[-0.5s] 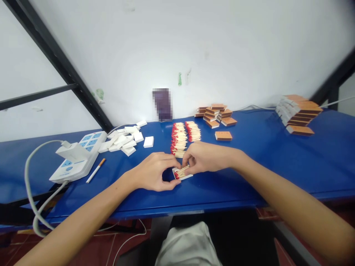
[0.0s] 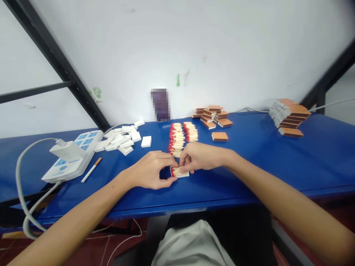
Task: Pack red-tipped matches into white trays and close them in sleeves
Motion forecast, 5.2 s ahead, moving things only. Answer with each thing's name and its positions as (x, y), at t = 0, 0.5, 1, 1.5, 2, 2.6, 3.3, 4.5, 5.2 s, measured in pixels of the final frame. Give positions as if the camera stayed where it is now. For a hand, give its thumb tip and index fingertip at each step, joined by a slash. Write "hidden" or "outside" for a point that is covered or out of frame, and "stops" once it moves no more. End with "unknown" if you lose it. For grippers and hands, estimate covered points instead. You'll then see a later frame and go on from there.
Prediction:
left hand: (175, 178)/(177, 171) (175, 172)/(178, 171) (169, 158)/(172, 154) (164, 116)/(153, 119) (164, 115)/(155, 121) (160, 115)/(152, 120) (166, 152)/(165, 157) (175, 178)/(172, 167) (174, 180)/(172, 167)
right hand: (182, 174)/(183, 174) (185, 167)/(185, 168) (182, 161)/(192, 163) (176, 159)/(190, 160) (175, 161)/(188, 162) (175, 162)/(187, 162) (181, 165)/(185, 165) (180, 169)/(178, 173) (183, 155)/(184, 160)

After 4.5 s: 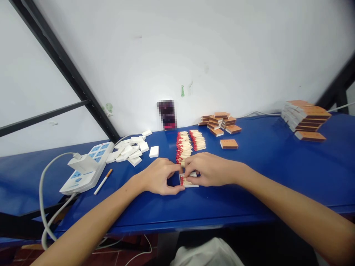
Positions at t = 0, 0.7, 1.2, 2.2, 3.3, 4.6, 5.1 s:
left hand: (184, 190)/(181, 178) (184, 192)/(181, 178) (180, 174)/(178, 177) (177, 169)/(179, 169) stops
right hand: (190, 180)/(188, 184) (192, 166)/(193, 170) (193, 166)/(191, 171) (191, 173)/(190, 175) (192, 168)/(193, 172) (192, 167)/(188, 171) (192, 167)/(189, 171)

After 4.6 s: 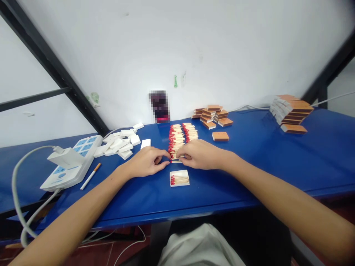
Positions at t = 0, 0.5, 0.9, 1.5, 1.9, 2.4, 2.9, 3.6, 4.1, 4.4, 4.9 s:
right hand: (184, 159)/(179, 163) (184, 159)/(181, 164) (183, 160)/(182, 164) (183, 161)/(181, 164) (183, 161)/(180, 164) (183, 161)/(186, 165) (184, 160)/(188, 165) stops

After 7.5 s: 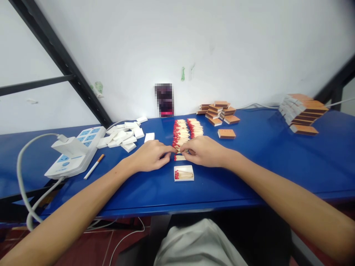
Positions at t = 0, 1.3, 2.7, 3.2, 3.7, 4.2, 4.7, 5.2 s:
left hand: (169, 155)/(177, 154) (169, 155)/(177, 155) (169, 156)/(178, 154) (170, 157)/(178, 156) (170, 157)/(177, 156) (175, 159)/(177, 156) stops
right hand: (185, 153)/(188, 158) (186, 151)/(188, 157) (186, 153)/(187, 157) (185, 154)/(188, 159) (182, 160)/(183, 156) stops

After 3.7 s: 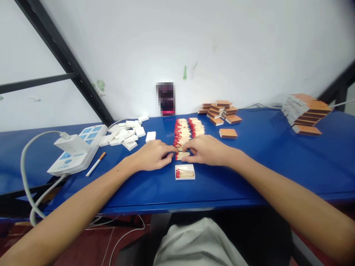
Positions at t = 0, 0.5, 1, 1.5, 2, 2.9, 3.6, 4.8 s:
left hand: (172, 155)/(178, 155) (176, 158)/(179, 155) (178, 159)/(178, 154) (177, 159)/(180, 154) (176, 158)/(178, 156) (176, 157)/(175, 156) (178, 156)/(175, 156) (176, 158)/(172, 158)

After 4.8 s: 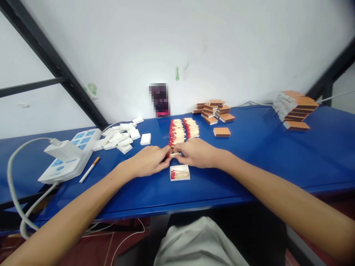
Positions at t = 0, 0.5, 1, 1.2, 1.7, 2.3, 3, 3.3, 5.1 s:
small bunch of red-tipped matches: (175, 154) (178, 164) (177, 168) (178, 169) (179, 169) (178, 170) (178, 170) (179, 170) (176, 169)
left hand: (171, 159)/(167, 159) (177, 170)/(169, 172) (172, 173)/(171, 172) (172, 170)/(171, 169) (174, 170)/(165, 172) (174, 168)/(165, 172) (171, 167)/(165, 172) (173, 165)/(164, 171) unknown
right hand: (177, 157)/(180, 158) (183, 167)/(184, 169) (183, 172)/(185, 172) (184, 171)/(185, 170) (181, 168)/(181, 167) (183, 162)/(178, 168) (183, 165)/(180, 168) (182, 166)/(180, 169) (183, 153)/(179, 153)

